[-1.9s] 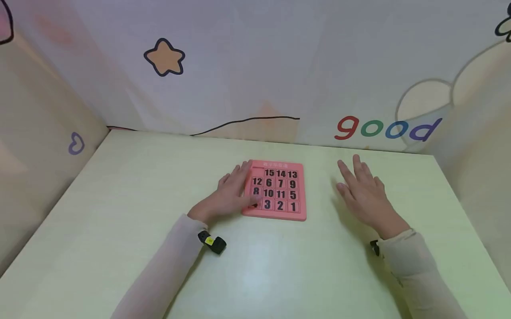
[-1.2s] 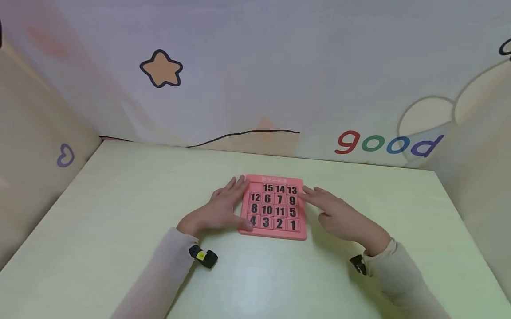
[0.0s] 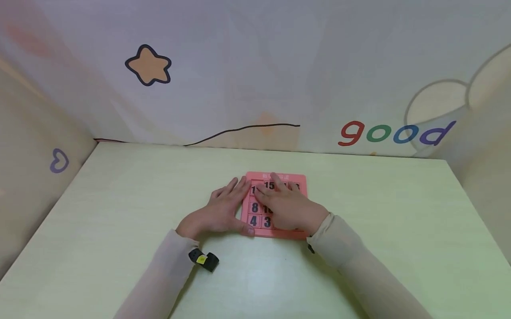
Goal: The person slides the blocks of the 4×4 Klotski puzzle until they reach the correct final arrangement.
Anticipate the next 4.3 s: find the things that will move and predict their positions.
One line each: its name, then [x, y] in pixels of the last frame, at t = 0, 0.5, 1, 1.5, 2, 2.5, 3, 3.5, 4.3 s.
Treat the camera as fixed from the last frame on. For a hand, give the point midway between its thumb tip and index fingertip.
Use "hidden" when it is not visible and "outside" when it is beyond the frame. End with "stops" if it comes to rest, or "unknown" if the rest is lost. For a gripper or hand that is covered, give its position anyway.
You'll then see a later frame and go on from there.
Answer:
pink number 8 tile: [255, 207] [255, 207] [255, 207] [255, 207] [256, 205] [256, 196] stops
pink number 4 tile: [253, 221] [253, 221] [253, 221] [253, 221] [253, 221] [253, 221] [253, 221] [255, 215] [255, 206]
right hand: [266, 201] [271, 193] [274, 192] [270, 210] [265, 216] [267, 205] [272, 231] [269, 226] [279, 230]

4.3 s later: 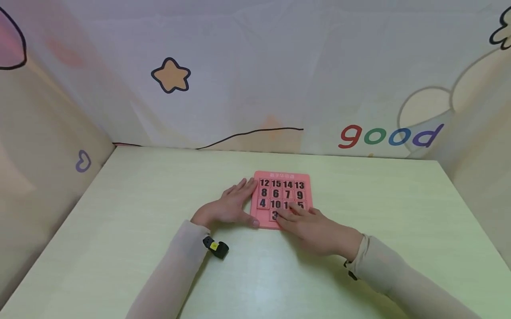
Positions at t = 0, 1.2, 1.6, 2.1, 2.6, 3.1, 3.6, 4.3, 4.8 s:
pink number 3 tile: [275, 215] [263, 214] stops
pink number 2 tile: hidden [288, 216] [275, 215] stops
pink number 1 tile: hidden hidden hidden [300, 216] [301, 217] [288, 216] stops
pink number 5 tile: [300, 206] [300, 206] [300, 206] [300, 206] [300, 206] [300, 206] [301, 207] [302, 219] [302, 219]
pink number 9 tile: [300, 195] [300, 195] [300, 195] [300, 195] [300, 195] [300, 195] [300, 195] [300, 196] [301, 206]
right hand: [286, 223] [298, 223] [284, 224] [300, 225] [308, 228] [290, 228] [304, 216] [303, 205] [303, 213]

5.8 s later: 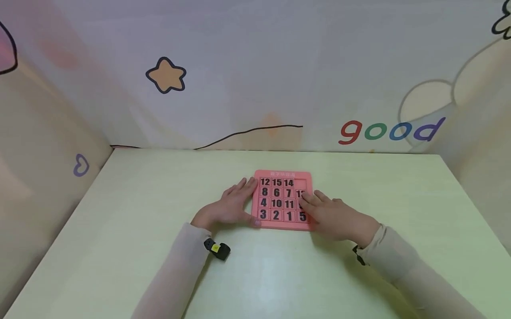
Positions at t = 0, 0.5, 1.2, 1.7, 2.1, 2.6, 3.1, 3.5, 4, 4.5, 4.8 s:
pink number 12 tile: [265, 182] [265, 182] [265, 182] [265, 182] [265, 182] [267, 181] [274, 182] [280, 182] stops
pink number 8 tile: [265, 191] [265, 191] [265, 191] [265, 191] [265, 191] [265, 191] [265, 191] [265, 191] [266, 192] [266, 182] [266, 181]
pink number 14 tile: [289, 183] [290, 182] [300, 183] stops
pink number 15 tile: [277, 183] [277, 183] [277, 183] [279, 182] [290, 184] stops
right hand: [303, 208] [292, 193] [299, 192] [282, 191] [299, 191] [272, 188] [275, 190] [283, 192] [271, 198] [271, 191] [271, 199]

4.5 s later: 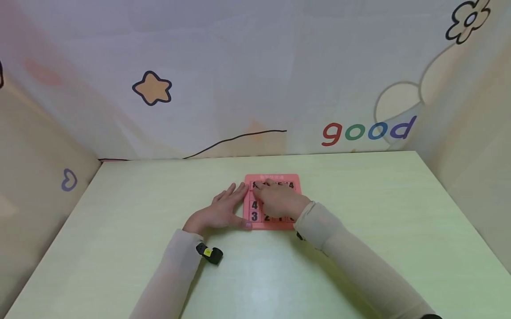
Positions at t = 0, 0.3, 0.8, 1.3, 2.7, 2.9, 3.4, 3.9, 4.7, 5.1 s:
pink number 4 tile: [255, 205] [255, 205] [255, 204] [255, 195] stops
pink number 3 tile: [254, 216] [254, 216] [254, 216] [254, 216] [253, 203] stops
pink number 2 tile: [267, 218] [267, 218] hidden hidden hidden hidden [255, 215] stops
pink number 1 tile: [279, 219] hidden hidden hidden hidden hidden hidden [276, 214] [274, 214] [266, 214]
right hand: [259, 193] [260, 201] [260, 213] [257, 204] [258, 214] [264, 219] [263, 225] [273, 221] [273, 224] [268, 225]

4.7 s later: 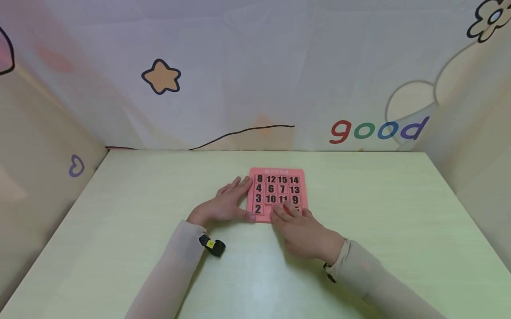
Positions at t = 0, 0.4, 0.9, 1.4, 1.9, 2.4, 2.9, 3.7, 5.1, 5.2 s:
pink number 5 tile: [296, 210] [296, 210] [296, 210] [293, 209] [284, 209] stops
pink number 9 tile: [295, 200] [295, 200] [295, 200] [295, 200] [295, 200] [295, 199] [297, 210] hidden [300, 214] [300, 214]
pink number 13 tile: [295, 190] [295, 190] [295, 190] [295, 190] [295, 190] [295, 190] [295, 190] [295, 189] [296, 202] [296, 202]
right hand: [277, 220] [272, 221] [298, 219] [295, 219] [285, 219] [296, 208] [298, 219] [288, 200] [289, 195] [290, 194]

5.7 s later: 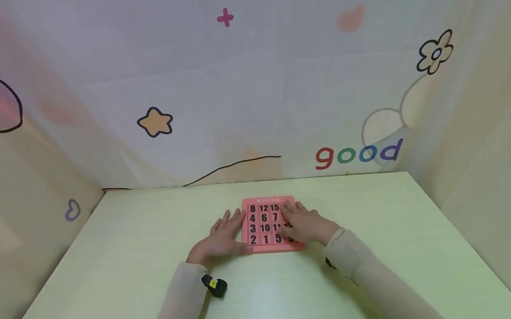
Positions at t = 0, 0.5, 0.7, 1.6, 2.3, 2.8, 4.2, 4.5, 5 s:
pink number 12 tile: [263, 208] [263, 208] [263, 208] [263, 208] [263, 208] [265, 207] hidden [276, 206] [276, 206]
pink number 8 tile: [252, 209] [252, 209] [252, 209] [252, 209] [252, 209] [252, 209] [263, 205] stops
pink number 15 tile: [275, 208] [275, 208] [275, 208] [276, 207] [286, 206] hidden hidden hidden [287, 206]

